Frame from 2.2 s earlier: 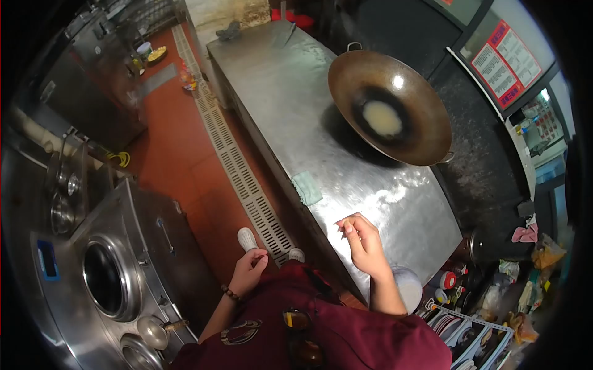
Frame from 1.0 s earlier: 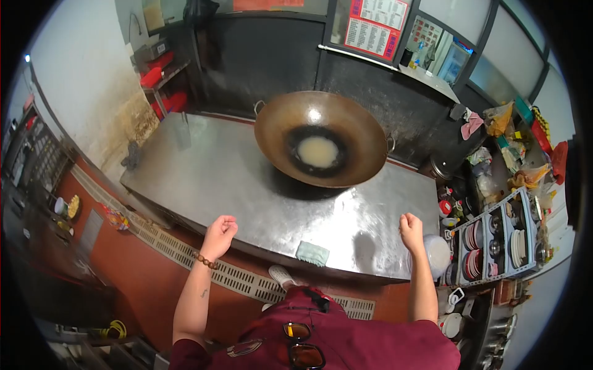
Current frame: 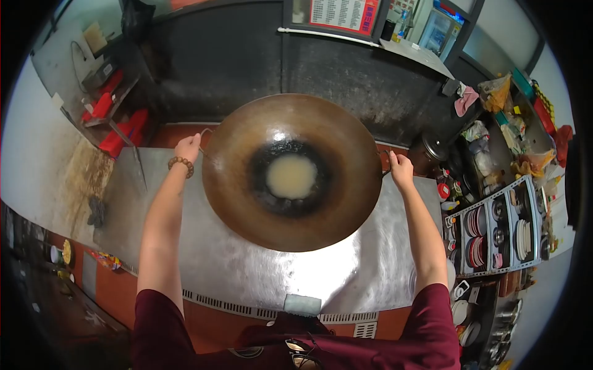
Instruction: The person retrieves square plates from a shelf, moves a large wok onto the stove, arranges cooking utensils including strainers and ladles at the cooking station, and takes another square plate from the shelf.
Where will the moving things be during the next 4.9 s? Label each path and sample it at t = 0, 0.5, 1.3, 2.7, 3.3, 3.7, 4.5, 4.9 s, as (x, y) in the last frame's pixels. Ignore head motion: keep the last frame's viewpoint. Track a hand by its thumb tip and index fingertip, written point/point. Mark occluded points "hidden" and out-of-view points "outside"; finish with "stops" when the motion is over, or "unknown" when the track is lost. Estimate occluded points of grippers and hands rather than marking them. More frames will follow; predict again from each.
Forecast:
large two-handled brown wok: (292, 172) (290, 173) (198, 239) hidden hidden hidden hidden hidden
left hand: (199, 133)/(196, 140) (200, 144)/(202, 147) (124, 294)/(128, 292) unknown
right hand: (391, 151)/(391, 162) (387, 149)/(383, 160) (264, 127)/(272, 137) unknown

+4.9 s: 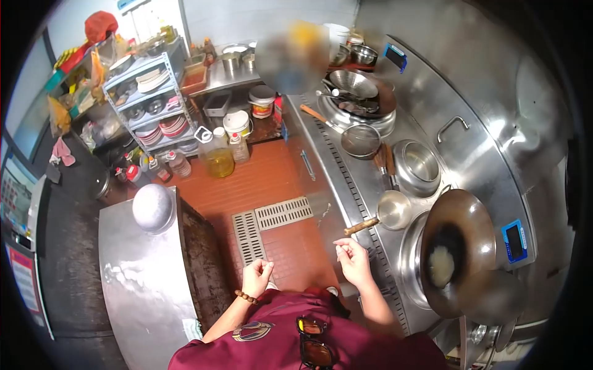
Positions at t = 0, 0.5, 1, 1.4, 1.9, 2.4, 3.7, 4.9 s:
large perforated steel strainer: (353, 84) (353, 84) (353, 84) (353, 84) (353, 84) (353, 84) (433, 128) (456, 258)
left hand: (272, 264)/(270, 269) (262, 237)/(256, 242) (288, 172)/(283, 173) (314, 158)/(310, 159) (315, 130)/(313, 132) (306, 112)/(306, 114) (332, 157)/(331, 159) (373, 223)/(371, 223)
right hand: (338, 248)/(336, 244) (314, 226)/(312, 222) (315, 157)/(312, 155) (329, 141)/(329, 141) (334, 86)/(343, 93) (333, 87)/(334, 90) (382, 138)/(382, 143) (427, 274)/(422, 278)

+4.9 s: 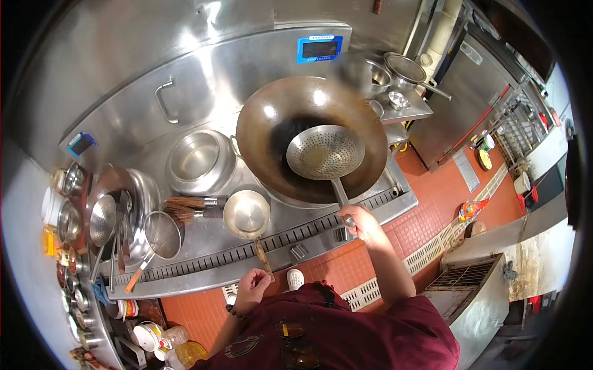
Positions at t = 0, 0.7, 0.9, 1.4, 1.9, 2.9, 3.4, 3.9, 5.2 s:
large perforated steel strainer: (325, 153) (318, 149) (314, 150) (309, 153) (310, 155) (282, 162) (282, 162) (282, 162) (347, 157)
smaller perforated steel strainer: (103, 220) (103, 220) (103, 220) (103, 220) (103, 220) (102, 222) (101, 222) (87, 208) (309, 136)
left hand: (269, 277)/(269, 278) (266, 279)/(266, 279) (266, 281)/(266, 281) (254, 291)/(255, 292) (246, 295)/(245, 295) (89, 272)/(86, 276) (91, 274)/(96, 275) (83, 267)/(88, 266) (293, 210)/(301, 212)
right hand: (342, 210)/(345, 216) (331, 213)/(333, 218) (330, 213)/(335, 218) (333, 213)/(331, 217) (334, 206)/(330, 216) (241, 282)/(246, 283) (236, 300)/(239, 301) (226, 302)/(229, 299) (373, 207)/(386, 199)

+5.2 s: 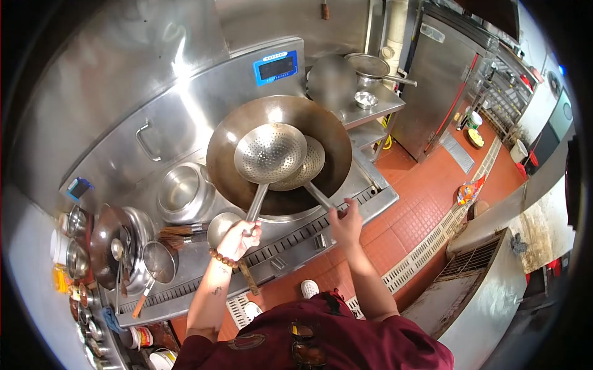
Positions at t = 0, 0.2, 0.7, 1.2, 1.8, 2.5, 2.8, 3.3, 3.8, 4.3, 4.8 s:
large perforated steel strainer: (305, 166) (309, 162) (305, 145) stops
smaller perforated steel strainer: (271, 154) (277, 158) stops
wooden-handled steel ladle: (121, 268) (121, 268) (121, 268) (121, 268) (121, 268) (121, 268) (121, 268) (119, 268) (107, 269) (108, 266) (126, 245)
left hand: (250, 223)/(258, 224) (256, 220)/(263, 222) (260, 213)/(267, 217) (252, 204)/(256, 214) (198, 285)/(204, 282) (123, 303)/(132, 302) (120, 304)/(126, 302) (119, 285)/(124, 288) (104, 296)/(105, 295) (105, 296)/(106, 296) (140, 292)/(142, 296)
right hand: (332, 209)/(346, 200) (354, 189)/(364, 184) (369, 164)/(376, 164) (369, 156)/(375, 156) (300, 235)/(300, 242) (196, 291)/(199, 296) (190, 299)/(192, 302) (179, 310)/(182, 312) (181, 311)/(183, 313) (188, 311)/(190, 311) (217, 301)/(218, 299)

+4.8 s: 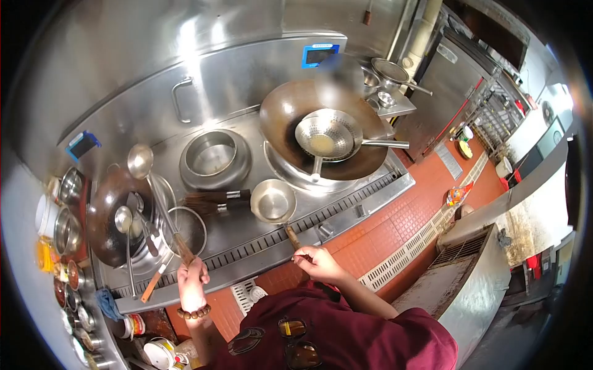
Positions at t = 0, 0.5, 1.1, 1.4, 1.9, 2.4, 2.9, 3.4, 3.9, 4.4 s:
wooden-handled steel ladle: (161, 205) (309, 146) (351, 155) stops
left hand: (197, 259)/(200, 265) (334, 198)/(338, 204) (375, 179)/(378, 185) (377, 177)/(379, 184) (385, 178)/(388, 188) (377, 205)/(376, 212) (277, 247)/(280, 242) (127, 292)/(140, 292) (139, 277)/(141, 276) (135, 289)/(135, 282)
right hand: (297, 259)/(296, 258) (359, 224)/(357, 224) (386, 209)/(384, 210) (387, 187)/(381, 194) (391, 184)/(384, 190) (381, 205)/(369, 211) (287, 233)/(272, 245) (243, 257)/(237, 266) (237, 267)/(234, 269) (232, 277)/(228, 272)

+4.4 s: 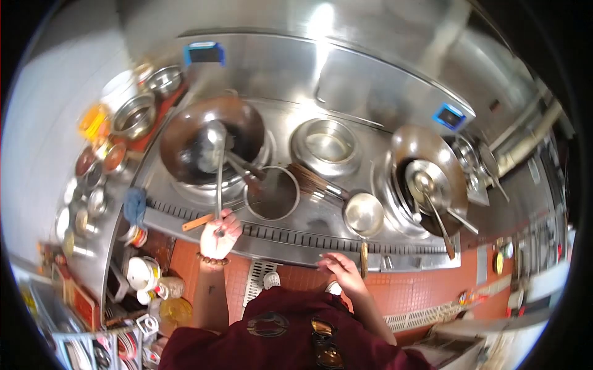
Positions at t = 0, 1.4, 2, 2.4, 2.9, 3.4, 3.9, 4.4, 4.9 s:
long all-steel ladle: (220, 176) (423, 199) (433, 215) stops
steel spatula with dark handle: (242, 162) (242, 162) (242, 162) (242, 162) (242, 162) (242, 162) (229, 153) (221, 151) (214, 160)
left hand: (218, 222)/(223, 215) (425, 265)/(425, 261) (441, 252)/(440, 254) (437, 249)/(437, 251) (410, 264)/(409, 265) (275, 219)/(277, 218) (268, 165)/(250, 167) (236, 172)/(230, 172) (216, 184)/(218, 189)
right hand: (326, 262)/(321, 256) (433, 263)/(425, 255) (446, 253)/(438, 246) (439, 250)/(432, 244) (422, 259)/(409, 260) (371, 257)/(363, 253) (350, 267)/(345, 259) (349, 270)/(345, 263) (329, 267)/(325, 260)

